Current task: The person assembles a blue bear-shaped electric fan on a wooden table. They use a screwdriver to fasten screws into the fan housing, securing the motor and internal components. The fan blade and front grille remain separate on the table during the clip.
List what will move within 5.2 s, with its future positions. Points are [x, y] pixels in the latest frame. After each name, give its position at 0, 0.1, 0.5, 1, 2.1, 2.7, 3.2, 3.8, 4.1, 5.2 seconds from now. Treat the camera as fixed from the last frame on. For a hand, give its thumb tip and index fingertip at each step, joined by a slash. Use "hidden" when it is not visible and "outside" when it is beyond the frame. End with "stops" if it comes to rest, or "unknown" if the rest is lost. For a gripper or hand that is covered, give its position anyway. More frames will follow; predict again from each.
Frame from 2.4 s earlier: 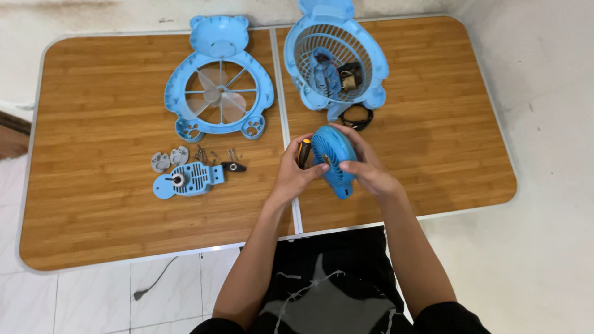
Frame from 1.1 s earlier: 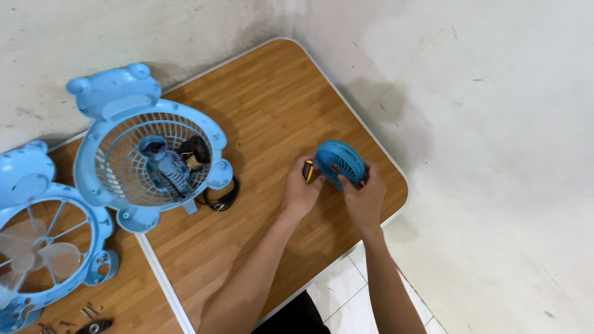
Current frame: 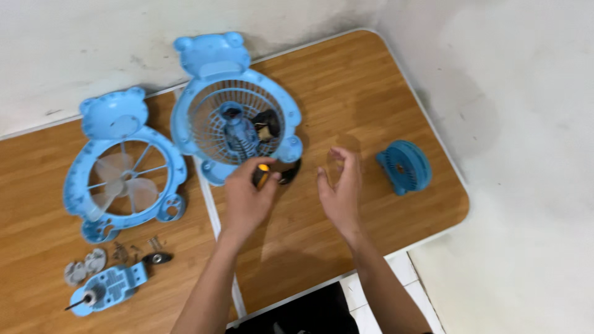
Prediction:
black and orange screwdriver: [261, 174] [229, 171] [185, 161] [188, 163] [192, 195] [187, 178] [240, 144] [235, 145] [205, 132] [124, 206]
blue bear-shaped rear fan housing with motor: [235, 116] [235, 116] [235, 119] [238, 126] [247, 157] [250, 162] [253, 160] [250, 160] [253, 158] [251, 154]
small black wired fan component: [232, 113] [232, 113] [232, 113] [231, 123] [240, 153] [241, 157] [242, 157] [243, 157] [244, 156] [237, 156]
left hand: [277, 172]/[272, 160] [243, 169]/[236, 157] [199, 152]/[170, 142] [197, 159]/[173, 143] [204, 193]/[182, 179] [209, 190]/[180, 167] [232, 152]/[229, 148] [237, 150]/[233, 142] [211, 133]/[204, 120] [131, 196]/[130, 195]
right hand: [320, 169]/[334, 148] [303, 165]/[314, 143] [286, 128]/[303, 110] [291, 131]/[297, 115] [298, 162]/[301, 145] [297, 157]/[303, 140] [289, 153]/[291, 126] [261, 158]/[254, 141] [244, 150]/[237, 140] [168, 208]/[160, 204]

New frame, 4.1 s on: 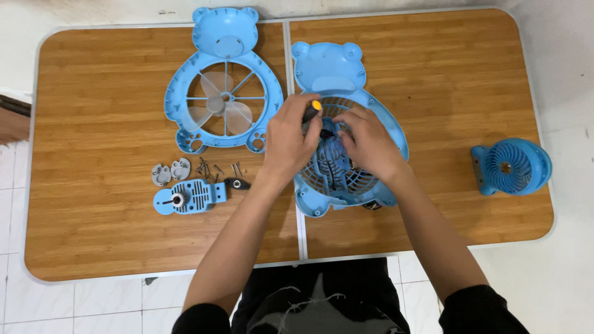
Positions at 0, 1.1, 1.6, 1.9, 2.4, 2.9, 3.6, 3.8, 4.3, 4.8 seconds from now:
black and orange screwdriver: [313, 110] [194, 154] [198, 158] [198, 158] [199, 158] [201, 158] [193, 160] [213, 165] [289, 145] [329, 124]
small metal screw: hidden hidden hidden hidden hidden hidden [218, 158] [240, 161] [315, 153] [348, 135]
left hand: [319, 114]/[317, 96] [204, 146]/[202, 143] [207, 151]/[204, 147] [209, 150]/[204, 145] [209, 150]/[205, 147] [212, 150]/[208, 147] [213, 148]/[215, 153] [239, 161]/[239, 160] [315, 148]/[315, 150] [345, 131]/[347, 134]
right hand: [338, 135]/[334, 121] [236, 167]/[229, 161] [235, 168]/[230, 164] [233, 168]/[234, 165] [239, 170]/[235, 162] [238, 172]/[240, 166] [222, 164]/[225, 162] [238, 162]/[241, 157] [316, 156]/[316, 147] [347, 134]/[346, 133]

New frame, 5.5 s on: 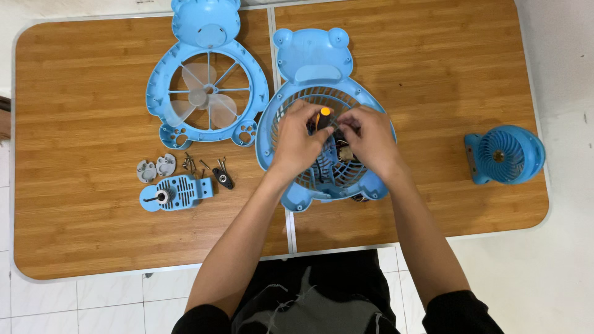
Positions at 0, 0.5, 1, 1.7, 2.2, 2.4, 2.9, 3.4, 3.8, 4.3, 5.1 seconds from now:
black and orange screwdriver: [324, 118] [319, 129] [319, 131] [320, 132] [324, 136] [324, 136] [323, 134] [308, 118] [301, 115] [297, 115] [302, 117]
small metal screw: [338, 125] hidden hidden hidden [342, 124] [341, 125] [342, 123] [334, 125] [328, 126] stops
left hand: [331, 130]/[328, 111] [328, 136]/[324, 120] [326, 139]/[327, 122] [326, 139]/[329, 123] [326, 143]/[333, 128] [327, 143]/[333, 128] [328, 142]/[332, 126] [315, 123]/[310, 105] [304, 117]/[298, 99] [302, 117]/[295, 99] [306, 121]/[300, 97]
right hand: [342, 127]/[342, 121] [347, 123]/[348, 118] [346, 125]/[347, 119] [346, 125]/[346, 119] [346, 124]/[346, 118] [346, 124]/[347, 119] [347, 124]/[347, 119] [341, 140]/[334, 121] [332, 135]/[332, 122] [330, 129]/[337, 122] [328, 129]/[333, 119]

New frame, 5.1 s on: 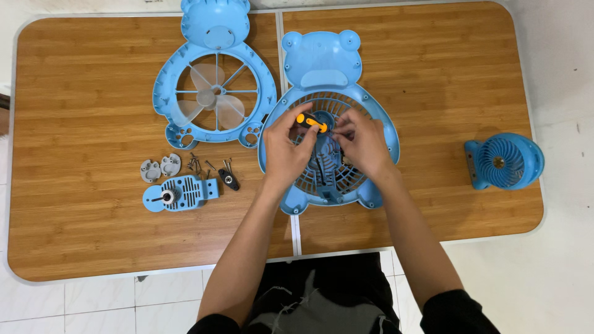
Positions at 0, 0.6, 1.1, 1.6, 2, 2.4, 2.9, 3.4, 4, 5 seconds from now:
black and orange screwdriver: [312, 122] [305, 116] [297, 112] [294, 111] [291, 111] [291, 111] [290, 114] [290, 114] [292, 114] [298, 112]
left hand: [315, 127]/[311, 103] [310, 121]/[295, 105] [303, 117]/[292, 100] [301, 117]/[289, 101] [297, 115]/[284, 100] [297, 115]/[284, 100] [297, 118]/[284, 103] [297, 119]/[284, 104] [299, 120]/[286, 105] [303, 117]/[292, 102]
right hand: [334, 135]/[340, 125] [324, 124]/[319, 117] [319, 128]/[321, 113] [319, 130]/[321, 114] [322, 132]/[320, 120] [322, 137]/[319, 122] [323, 135]/[320, 117] stops

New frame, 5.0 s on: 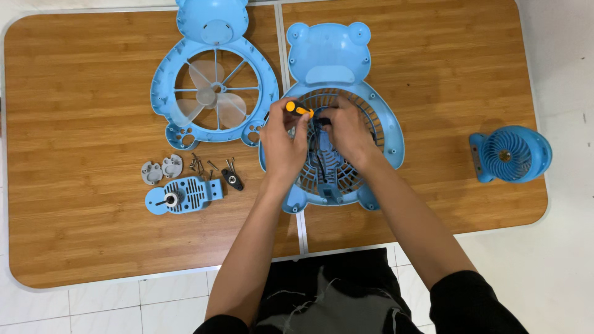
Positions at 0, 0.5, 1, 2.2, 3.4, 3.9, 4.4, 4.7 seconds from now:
black and orange screwdriver: [299, 109] [304, 113] [304, 114] [311, 112] [319, 106] [320, 107] [322, 107] [322, 111]
left hand: [305, 115]/[293, 99] [310, 119]/[301, 104] [311, 120]/[303, 106] [311, 119]/[311, 103] [318, 120]/[316, 106] [320, 116]/[315, 101] [322, 123]/[314, 103] [318, 122]/[318, 105]
right hand: [326, 128]/[318, 116] [328, 127]/[319, 115] [327, 128]/[319, 115] [325, 129]/[316, 119] [316, 108]/[325, 102] [314, 114]/[315, 104] [318, 110]/[330, 102] [309, 114]/[321, 107]

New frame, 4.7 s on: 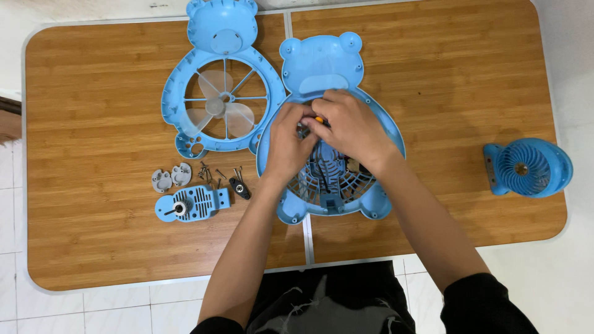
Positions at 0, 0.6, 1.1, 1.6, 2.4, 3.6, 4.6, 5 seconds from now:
black and orange screwdriver: [319, 121] [315, 120] [314, 118] [313, 118] [315, 117] [314, 118] [171, 165] [190, 167]
left hand: [315, 130]/[315, 115] [321, 130]/[316, 110] [313, 128]/[312, 110] [322, 126]/[313, 111] [320, 125]/[313, 110] [315, 129]/[313, 111] [170, 165]/[162, 152] [190, 168]/[180, 156]
right hand: [305, 123]/[318, 116] [317, 126]/[312, 118] [307, 125]/[322, 115] [314, 122]/[320, 115] [318, 118]/[315, 111] [320, 118]/[323, 108] [204, 196]/[202, 190] [218, 177]/[214, 171]

